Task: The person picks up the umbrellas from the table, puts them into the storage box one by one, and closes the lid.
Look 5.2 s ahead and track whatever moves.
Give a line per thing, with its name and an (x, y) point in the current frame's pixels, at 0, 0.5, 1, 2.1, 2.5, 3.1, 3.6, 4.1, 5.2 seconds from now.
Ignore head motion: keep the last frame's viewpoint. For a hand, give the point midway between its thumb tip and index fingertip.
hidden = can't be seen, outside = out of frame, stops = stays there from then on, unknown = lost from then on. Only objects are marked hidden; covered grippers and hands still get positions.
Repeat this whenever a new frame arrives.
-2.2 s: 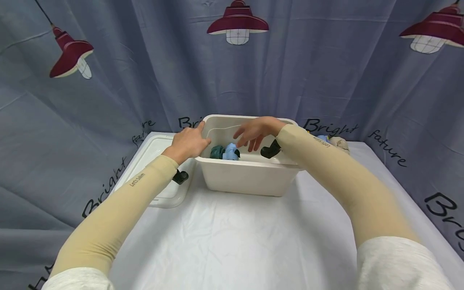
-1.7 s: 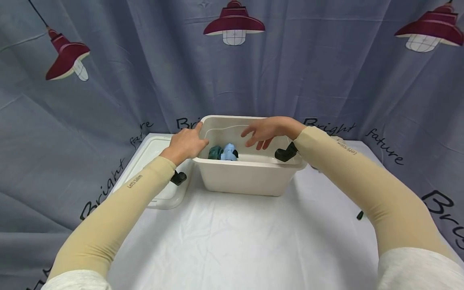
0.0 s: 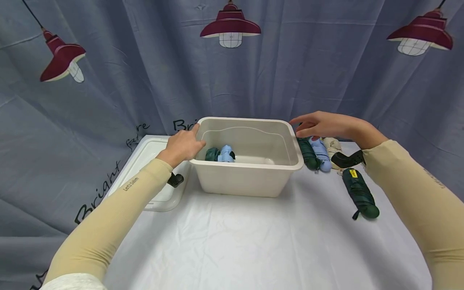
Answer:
dark green folded umbrella: (360, 193) (360, 193) (360, 193) (360, 193) (360, 193) (360, 193) (360, 193) (360, 192) (353, 187)
right hand: (297, 130) (313, 134) (324, 140) (342, 152) (350, 158) (357, 167) (354, 173) (355, 177) (349, 171)

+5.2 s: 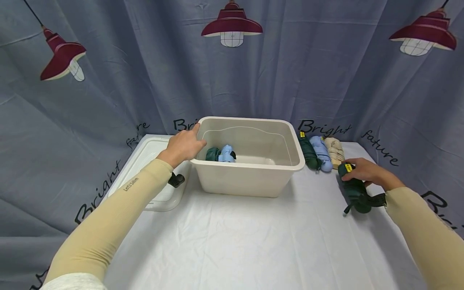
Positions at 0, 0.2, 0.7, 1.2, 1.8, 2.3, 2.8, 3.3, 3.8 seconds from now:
dark green folded umbrella: (354, 188) (350, 184) (341, 173) (332, 162) (325, 148) (318, 138) (307, 132) (293, 130) (280, 131)
right hand: (350, 171) (346, 167) (335, 157) (327, 143) (319, 128) (313, 118) (303, 112) (291, 111) (278, 113)

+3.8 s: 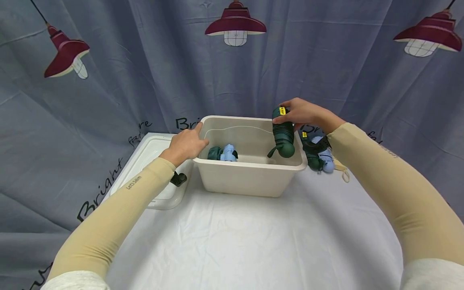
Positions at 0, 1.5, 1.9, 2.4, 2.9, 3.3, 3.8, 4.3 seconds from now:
dark green folded umbrella: (283, 131) (256, 147) (254, 152) (250, 155) (247, 157) (246, 158) stops
right hand: (281, 113) (253, 138) (252, 145) (248, 151) (246, 153) (245, 155) (244, 157) (247, 158)

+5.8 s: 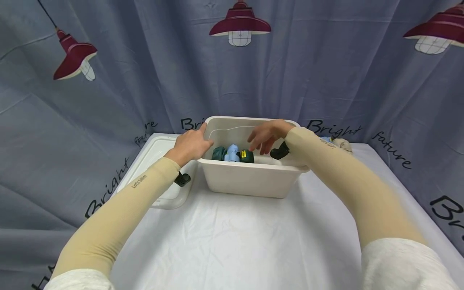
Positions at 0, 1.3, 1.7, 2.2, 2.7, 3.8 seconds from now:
right hand: (254, 146) (282, 132) (296, 125) (317, 126) (330, 128) (347, 142)

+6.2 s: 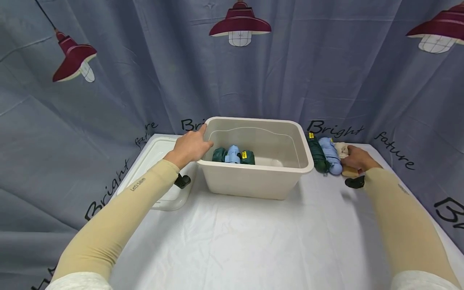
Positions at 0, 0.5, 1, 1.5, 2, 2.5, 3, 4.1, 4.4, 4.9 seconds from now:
beige folded umbrella: hidden (347, 161) (349, 161) (350, 161) (352, 159) (348, 154) (341, 148) (322, 133) (314, 132) (297, 132)

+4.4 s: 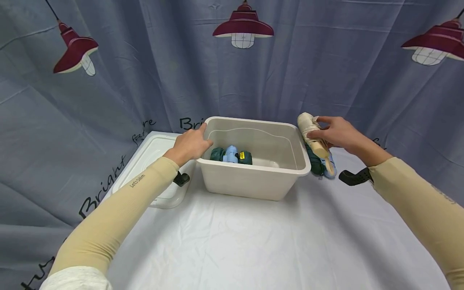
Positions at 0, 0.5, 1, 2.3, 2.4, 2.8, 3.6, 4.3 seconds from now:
beige folded umbrella: (312, 135) (297, 135) (284, 137) (267, 151) (266, 153) (264, 159) (261, 160) (258, 160)
right hand: (317, 126) (299, 126) (283, 130) (268, 153) (267, 155) (266, 161) (264, 165) (264, 164)

